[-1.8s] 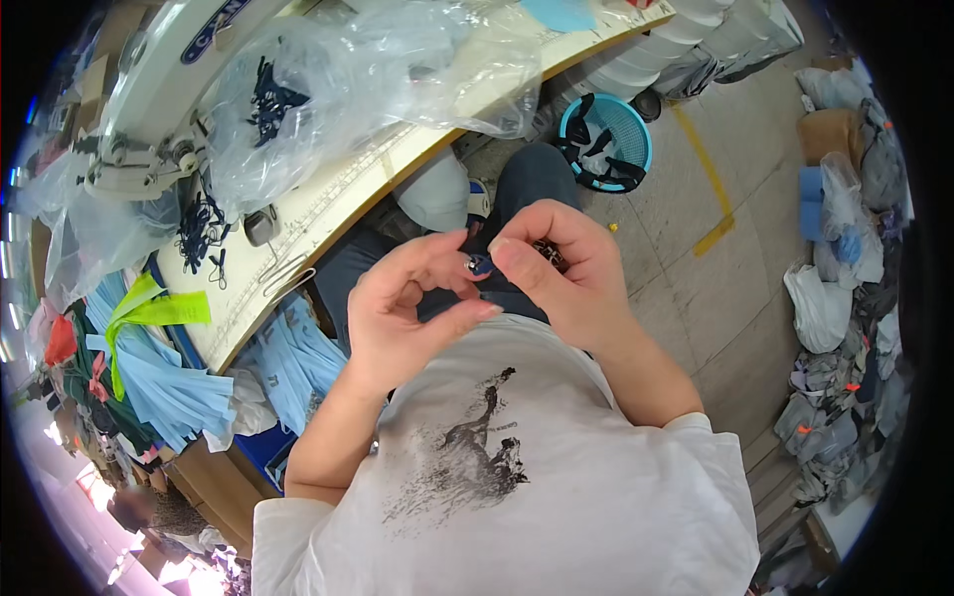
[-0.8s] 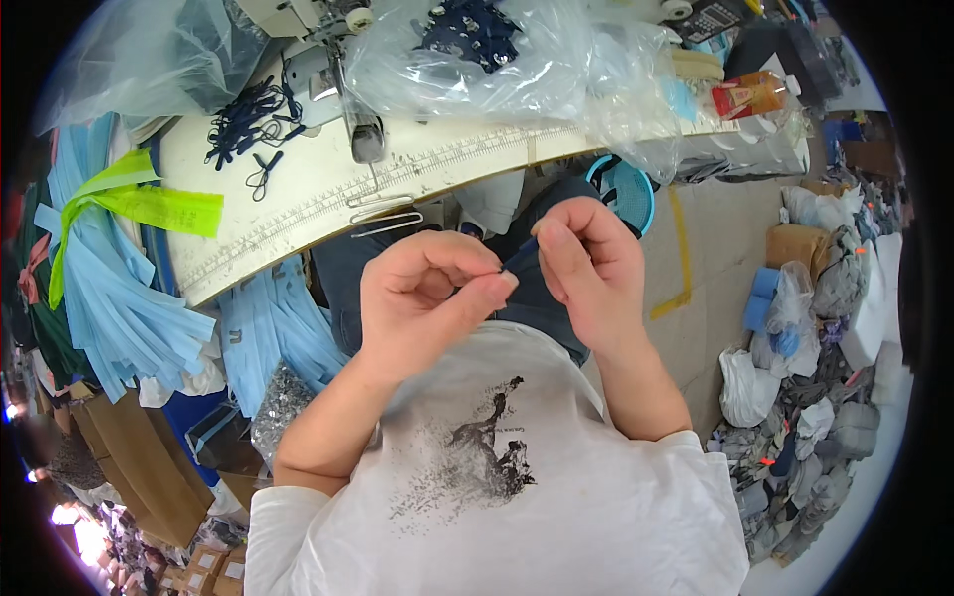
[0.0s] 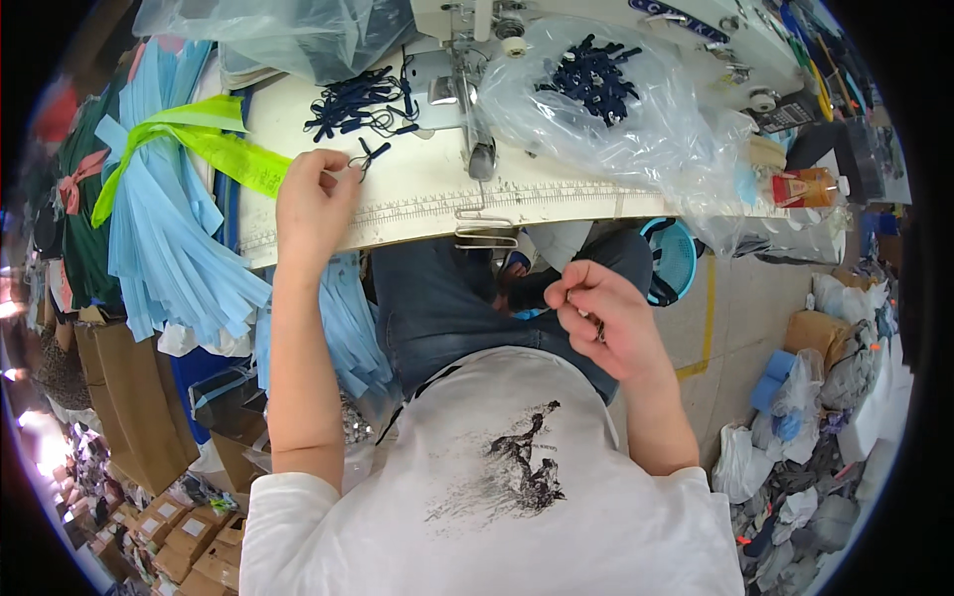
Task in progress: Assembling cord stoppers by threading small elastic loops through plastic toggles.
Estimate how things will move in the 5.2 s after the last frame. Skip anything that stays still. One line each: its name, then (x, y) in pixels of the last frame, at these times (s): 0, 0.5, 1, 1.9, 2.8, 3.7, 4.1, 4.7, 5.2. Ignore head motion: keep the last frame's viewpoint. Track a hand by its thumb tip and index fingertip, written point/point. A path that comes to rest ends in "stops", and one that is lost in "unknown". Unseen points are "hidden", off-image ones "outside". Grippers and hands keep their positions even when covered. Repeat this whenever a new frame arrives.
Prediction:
navy pull loop: (371, 155) (378, 167) (390, 187) (574, 325) (575, 322) (582, 331) (583, 331) (584, 321) (587, 318)
handful of metallic toggles: (595, 323) (586, 344) (591, 354) (639, 358) (640, 359) (627, 321) stops
left hand: (354, 171)/(343, 163) (327, 102)/(321, 110) (397, 192)/(394, 177) (565, 340)/(572, 317) (559, 338)/(576, 316) (570, 343)/(584, 323) (570, 343)/(582, 325) (565, 330)/(582, 317) (564, 329)/(582, 317)
right hand: (581, 296)/(571, 283) (583, 303)/(567, 329) (580, 310)/(568, 337) (625, 313)/(602, 303) (625, 316)/(610, 305) (614, 324)/(608, 309) (609, 334)/(601, 314) (610, 331)/(602, 314) (611, 324)/(601, 309)

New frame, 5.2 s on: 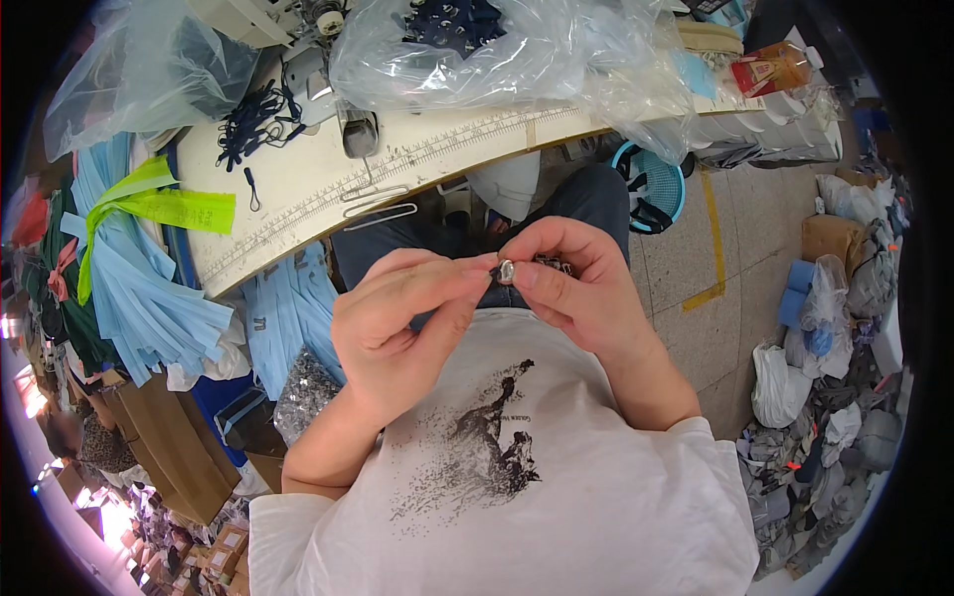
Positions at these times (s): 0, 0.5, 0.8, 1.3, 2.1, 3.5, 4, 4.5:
navy pull loop: (495, 273) (493, 273) (495, 278) (494, 276) (492, 273) (495, 314) (499, 291) (490, 294)
handful of metallic toggles: (555, 265) (549, 265) (550, 267) (562, 273) (563, 270) (560, 264) (558, 280) (554, 285)
left hand: (468, 291)/(476, 275) (469, 290)/(475, 273) (470, 296)/(478, 277) (463, 291)/(486, 255) (478, 291)/(476, 266) (488, 319)/(490, 300) (495, 307)/(489, 269) (489, 308)/(475, 294)
right hand: (523, 274)/(510, 259) (526, 274)/(509, 258) (522, 280)/(508, 262) (514, 279)/(504, 253) (513, 283)/(512, 262) (524, 283)/(525, 256) (517, 291)/(513, 269) (508, 299)/(503, 275)

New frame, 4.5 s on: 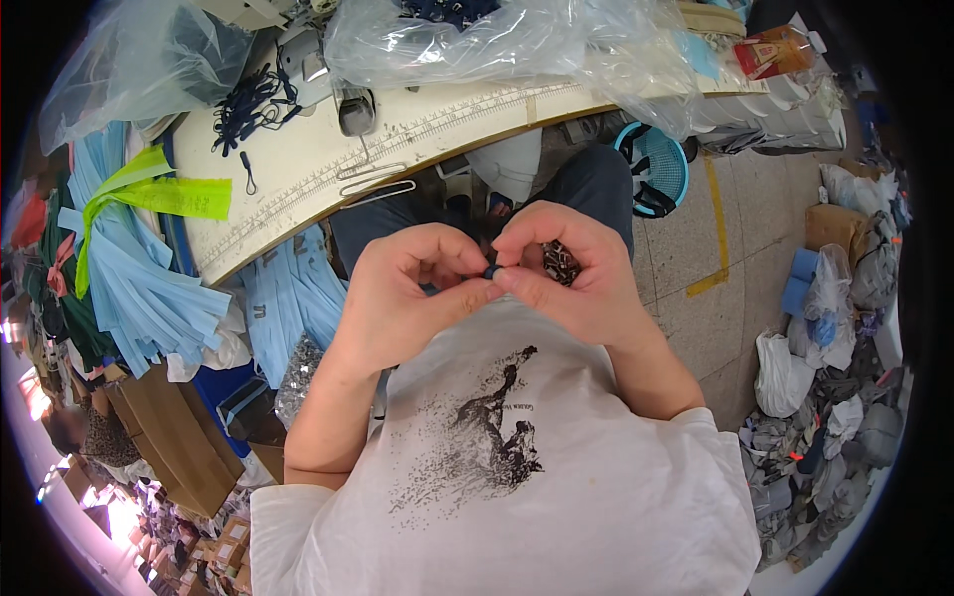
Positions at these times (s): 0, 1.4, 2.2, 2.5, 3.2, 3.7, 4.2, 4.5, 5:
navy pull loop: (492, 271) (510, 240) (500, 233) (501, 233) (506, 228) (496, 223) (489, 214) (473, 220) (459, 230)
small metallic toggle: hidden (490, 255) (478, 248) (475, 258) (467, 250) (465, 236) (463, 248) (439, 260) (426, 263)
handful of metallic toggles: (559, 261) hidden (567, 229) (572, 226) hidden hidden hidden hidden hidden
left hand: (491, 287)/(477, 271) (500, 269)/(490, 226) (483, 260)/(473, 238) (485, 273)/(477, 247) (487, 267)/(475, 232) (485, 250)/(461, 201) (473, 271)/(463, 232) (447, 278)/(439, 240) (426, 283)/(420, 236)
right hand: (511, 276)/(506, 251) (531, 212)/(520, 218) (516, 212)/(515, 217) (522, 201)/(519, 209) (528, 203)/(528, 208) (527, 179)/(515, 191) (517, 162)/(506, 179) (498, 168)/(493, 184) (472, 181)/(478, 192)

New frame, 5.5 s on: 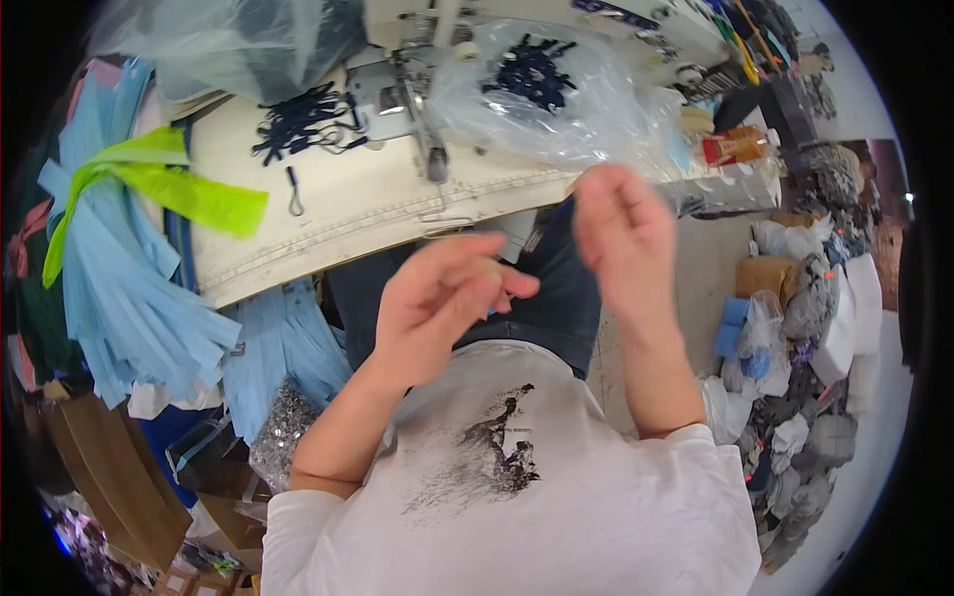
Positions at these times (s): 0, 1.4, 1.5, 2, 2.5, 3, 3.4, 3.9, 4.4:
navy pull loop: (294, 189) (517, 267) (525, 243) (549, 251) (550, 270) (570, 266) (576, 272) (578, 288) (595, 301)
handful of metallic toggles: hidden (562, 305) (571, 305) (602, 302) (610, 292) (619, 281) (619, 285) (618, 289) (620, 292)
left hand: (485, 286)/(498, 245) (499, 259)/(507, 246) (498, 247)/(514, 244) (522, 258)/(536, 255) (527, 270)/(532, 270) (547, 271)/(557, 265) (562, 281)/(565, 279) (566, 299)/(567, 294) (576, 311)/(582, 308)
right hand: (596, 181)/(581, 187) (553, 282)/(542, 280) (561, 276)/(551, 275) (598, 253)/(574, 271) (596, 276)/(577, 277) (604, 278)/(586, 274) (606, 283)/(589, 273) (608, 296)/(594, 281) (601, 310)/(597, 284)

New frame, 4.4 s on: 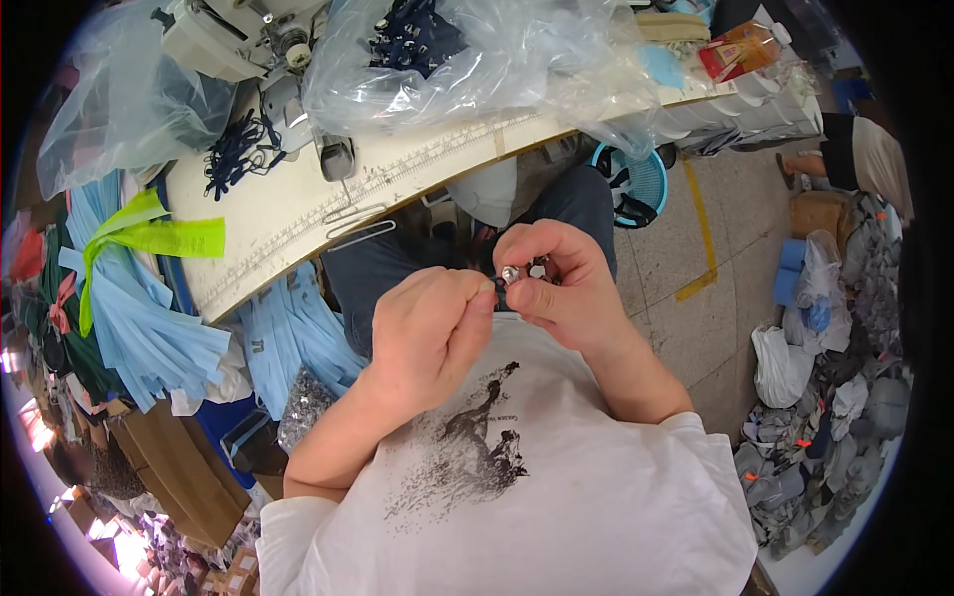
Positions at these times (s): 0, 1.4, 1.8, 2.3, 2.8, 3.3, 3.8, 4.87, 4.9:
navy pull loop: (498, 285) (491, 283) (491, 282) (491, 285) (492, 289) (484, 274) (484, 268) stops
small metallic toggle: (510, 274) (499, 273) (495, 281) (493, 275) (498, 277) hidden hidden (461, 279) (461, 279)
left hand: (484, 297)/(484, 294) (482, 298)/(481, 289) (482, 298)/(482, 293) (489, 288)/(487, 258) (476, 304)/(470, 280) (475, 290)/(470, 264) (464, 283)/(464, 263) (476, 288)/(466, 263) (478, 289)/(467, 263)
right hand: (511, 295)/(506, 262) (500, 297)/(501, 264) (504, 297)/(495, 272) (511, 265)/(494, 262) (515, 243)/(499, 242) (507, 269)/(495, 260) (501, 269)/(503, 256) (495, 276)/(484, 255) (495, 276)/(484, 256)

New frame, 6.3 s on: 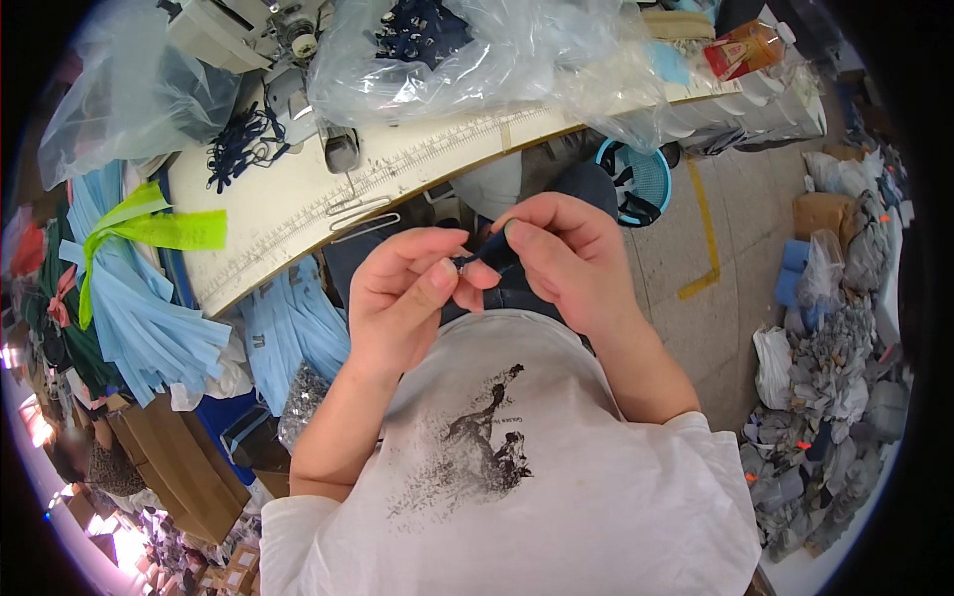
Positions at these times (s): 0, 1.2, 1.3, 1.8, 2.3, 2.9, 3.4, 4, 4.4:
navy pull loop: (492, 250) (486, 240) (473, 240) hidden hidden hidden hidden hidden hidden
navy pull loop: hidden hidden hidden hidden hidden hidden (462, 244) (476, 264) (474, 254)
handful of metallic toggles: hidden hidden hidden (557, 145) hidden hidden (556, 277) (539, 251) (553, 250)
left hand: (442, 276)/(453, 252) (462, 292)/(455, 266) (454, 296)/(445, 272) (299, 210)/(295, 193) (269, 165)/(263, 161) (177, 173)/(174, 151) (448, 245)/(449, 203) (459, 275)/(468, 247) (463, 267)/(471, 244)
right hand: (520, 232)/(503, 228) (513, 215)/(495, 216) (500, 215)/(482, 216) (517, 88)/(500, 91) (465, 315)/(453, 326) (482, 329)/(469, 339) (528, 287)/(509, 279) (503, 260)/(498, 251) (526, 247)/(502, 229)

